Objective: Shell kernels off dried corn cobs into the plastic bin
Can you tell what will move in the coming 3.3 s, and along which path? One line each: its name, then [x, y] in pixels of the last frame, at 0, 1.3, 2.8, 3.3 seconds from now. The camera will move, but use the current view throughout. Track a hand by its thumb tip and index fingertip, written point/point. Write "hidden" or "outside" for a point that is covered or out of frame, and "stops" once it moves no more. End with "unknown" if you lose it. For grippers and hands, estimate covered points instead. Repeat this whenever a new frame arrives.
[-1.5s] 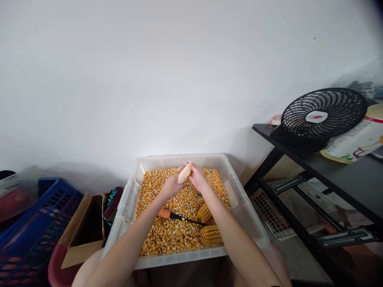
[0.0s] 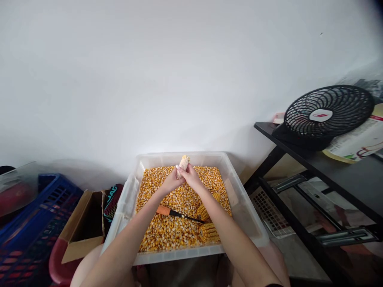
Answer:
pale, mostly shelled corn cob: [183, 165] [168, 173] [207, 188] [206, 185]
left hand: [187, 178]/[185, 173] [163, 157]/[166, 161] [213, 171]/[210, 178] [209, 168]/[207, 176]
right hand: [180, 166]/[179, 164] [178, 170]/[176, 179] [215, 181]/[214, 185] [212, 183]/[216, 187]

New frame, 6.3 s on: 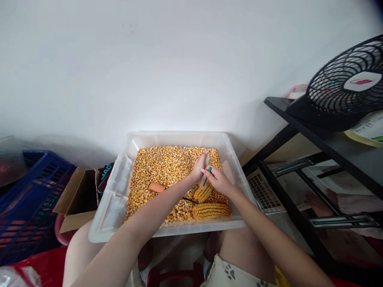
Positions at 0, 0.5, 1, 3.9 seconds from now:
orange-handled screwdriver: [166, 191] [166, 191] [166, 191] [230, 164]
small green-handled tool: [208, 171] [207, 170] [217, 163] [194, 166]
right hand: [203, 171]/[207, 178] [201, 171]/[207, 180] [209, 163]/[210, 171] [218, 147]/[222, 160]

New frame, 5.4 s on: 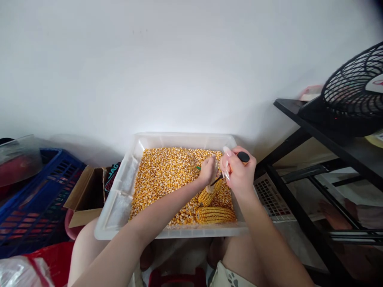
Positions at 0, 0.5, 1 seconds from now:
orange-handled screwdriver: [231, 168] [222, 174] [230, 169]

